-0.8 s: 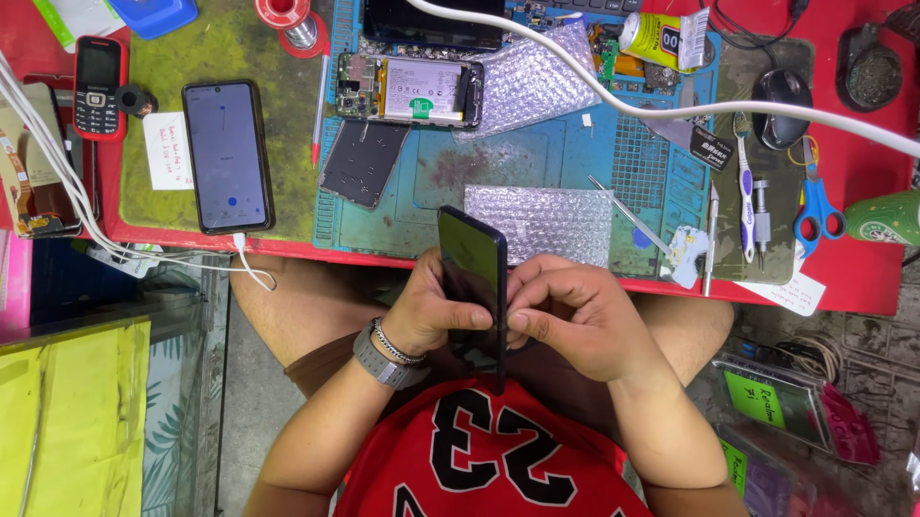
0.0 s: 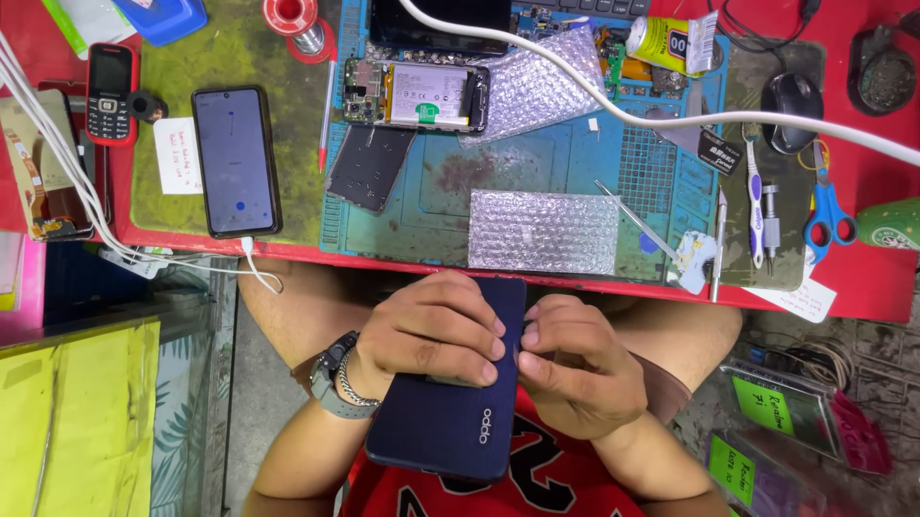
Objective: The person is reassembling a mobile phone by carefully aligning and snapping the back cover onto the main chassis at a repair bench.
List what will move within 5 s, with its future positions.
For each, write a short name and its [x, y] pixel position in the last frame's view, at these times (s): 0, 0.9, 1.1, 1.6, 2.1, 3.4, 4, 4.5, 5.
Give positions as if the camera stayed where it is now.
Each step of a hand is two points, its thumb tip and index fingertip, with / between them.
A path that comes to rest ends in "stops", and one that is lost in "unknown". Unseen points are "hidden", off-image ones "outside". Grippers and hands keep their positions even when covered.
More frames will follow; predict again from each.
dark blue Oppo smartphone: [451, 379] [504, 211] [506, 209] [499, 217] [500, 216] [463, 263] [485, 279] [474, 282] [477, 280]
left hand: [492, 376]/[494, 372] [193, 93]/[212, 89] outside outside outside [475, 243]/[461, 184] [519, 299]/[509, 224] [503, 273]/[490, 244] [516, 279]/[494, 248]
right hand: [519, 367]/[520, 360] [509, 242]/[506, 221] [515, 244]/[507, 221] [507, 248]/[502, 230] [509, 247]/[505, 231] [488, 303]/[483, 282] [508, 231]/[508, 227] [535, 279]/[539, 285] [538, 283]/[543, 289]

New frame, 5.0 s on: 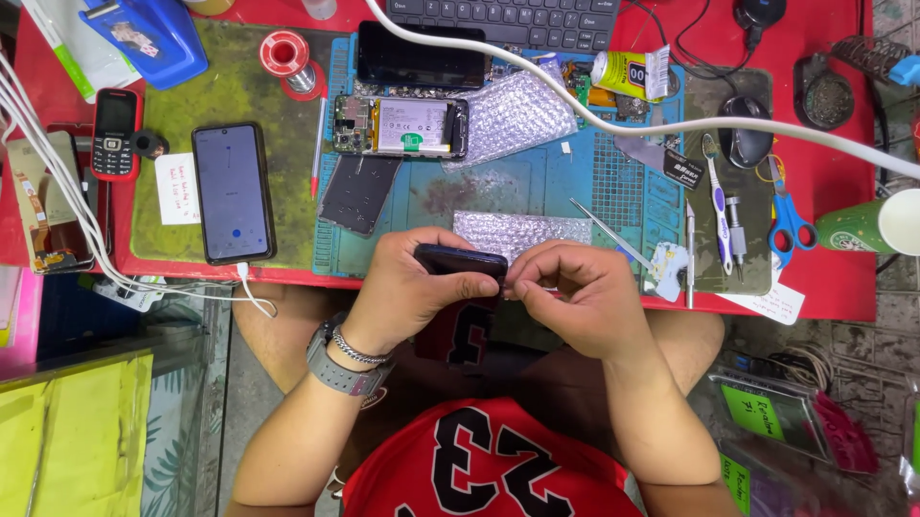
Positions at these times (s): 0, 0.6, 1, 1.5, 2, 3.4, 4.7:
dark blue Oppo smartphone: [460, 287] [461, 289] [464, 296] [465, 315] [477, 301] [495, 240] [492, 244]
left hand: [496, 285]/[475, 257] [497, 288]/[477, 265] [496, 313]/[480, 281] [504, 349]/[482, 325] [505, 332]/[502, 347] [102, 7]/[110, 3] [104, 12]/[132, 55]
right hand: [516, 287]/[521, 293] [509, 291]/[516, 297] [512, 304]/[516, 310] [522, 333]/[525, 321] [525, 332]/[520, 334] [495, 259]/[493, 237] [492, 263]/[491, 243]

